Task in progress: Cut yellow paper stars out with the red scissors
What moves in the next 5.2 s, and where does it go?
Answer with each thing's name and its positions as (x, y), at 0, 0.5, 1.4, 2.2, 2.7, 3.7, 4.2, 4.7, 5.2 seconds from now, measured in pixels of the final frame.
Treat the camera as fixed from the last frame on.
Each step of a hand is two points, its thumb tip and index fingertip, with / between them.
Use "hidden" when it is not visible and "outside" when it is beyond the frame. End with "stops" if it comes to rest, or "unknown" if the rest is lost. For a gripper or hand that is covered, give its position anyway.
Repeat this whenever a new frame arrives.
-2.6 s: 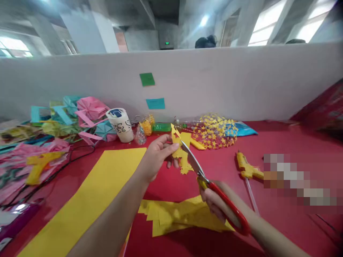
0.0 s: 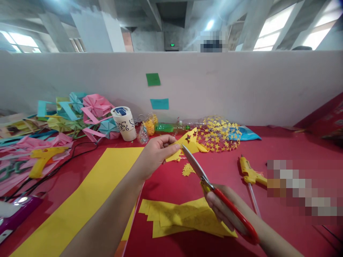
left hand: (181, 145)/(178, 149) (180, 146)/(177, 150) (179, 146)/(176, 152) (187, 150)/(184, 158) (188, 150)/(183, 159) (180, 143)/(179, 147) (179, 145)/(177, 152) (174, 140)/(174, 137) (183, 143)/(184, 151)
right hand: (204, 190)/(216, 205) (202, 191)/(216, 208) (202, 192)/(216, 205) (206, 193)/(211, 207) (204, 190)/(207, 207) (203, 190)/(215, 206) (205, 193)/(213, 207) unknown

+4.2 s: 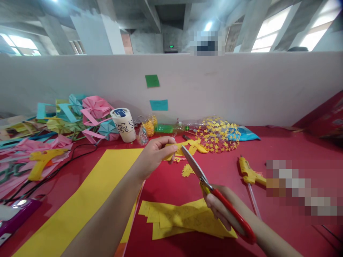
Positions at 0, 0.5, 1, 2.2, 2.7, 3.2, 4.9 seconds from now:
yellow paper piece with star cutouts: (181, 148) (184, 143) (183, 140) (180, 147) (179, 147) (176, 147) (188, 148)
left hand: (178, 146)/(176, 153) (173, 141)/(174, 138) (182, 144)/(184, 152) (180, 148)/(182, 156) (179, 148)/(179, 158) (177, 150)/(177, 158) (187, 149)/(186, 157)

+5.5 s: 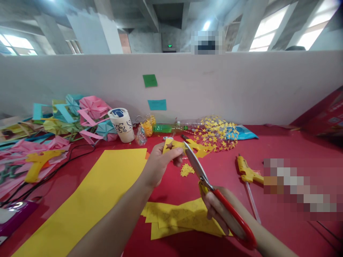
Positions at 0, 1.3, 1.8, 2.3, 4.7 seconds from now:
yellow paper piece with star cutouts: (185, 146) (178, 144) stops

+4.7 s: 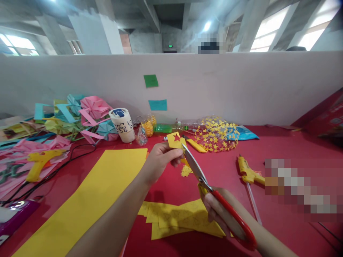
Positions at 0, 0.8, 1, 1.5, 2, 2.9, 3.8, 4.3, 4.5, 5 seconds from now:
yellow paper piece with star cutouts: (177, 145) (181, 142) (182, 142) (185, 141) (187, 143) (186, 145) (187, 141) (186, 141) (187, 142) (184, 145)
left hand: (182, 150)/(182, 158) (178, 147)/(177, 156) (179, 149)/(177, 157) (179, 145)/(180, 151) (178, 146)/(179, 153) (177, 148)/(175, 155) (182, 149)/(182, 158) stops

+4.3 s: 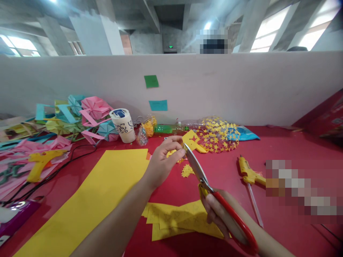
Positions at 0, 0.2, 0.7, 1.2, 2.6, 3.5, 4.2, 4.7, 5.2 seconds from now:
red-handled scissors: (210, 190) (211, 190) (210, 190) (210, 184) (225, 176) (229, 177) (211, 192) stops
yellow paper piece with star cutouts: (187, 142) (187, 143) (185, 146) (178, 147) (167, 168) stops
small yellow paper star: hidden hidden hidden hidden (207, 180) (210, 182) (182, 152) (180, 152) (177, 151)
left hand: (184, 150)/(184, 159) (184, 150)/(182, 160) (182, 149)/(183, 160) (173, 144)/(173, 152) (206, 177)/(206, 182) (210, 185)/(209, 189) (181, 153)/(181, 159) (179, 154)/(178, 160) (178, 154)/(176, 160)
right hand: (203, 195)/(209, 215) (203, 193)/(212, 213) (201, 191)/(212, 208) (202, 190)/(213, 203) (210, 182)/(213, 190) (212, 180)/(217, 190) (203, 198)/(212, 210) (201, 199)/(212, 212) (200, 203)/(214, 210)

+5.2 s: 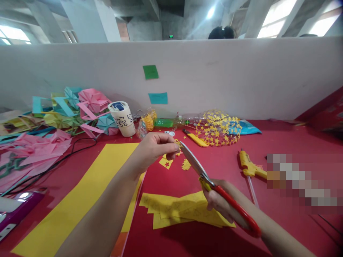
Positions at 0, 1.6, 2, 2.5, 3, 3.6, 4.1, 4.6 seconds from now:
red-handled scissors: (212, 185) hidden (215, 177) (222, 159) (223, 158) (220, 160) (211, 160) (212, 165)
yellow paper piece with star cutouts: (167, 162) (167, 162) (167, 162) hidden hidden (164, 154) (168, 151) (169, 156)
left hand: (179, 146)/(177, 153) (176, 147)/(176, 150) (176, 144)/(175, 149) (187, 167)/(183, 170) (184, 162)/(182, 163) (164, 157)/(162, 158) (165, 155)/(167, 150) (173, 163)/(167, 160)

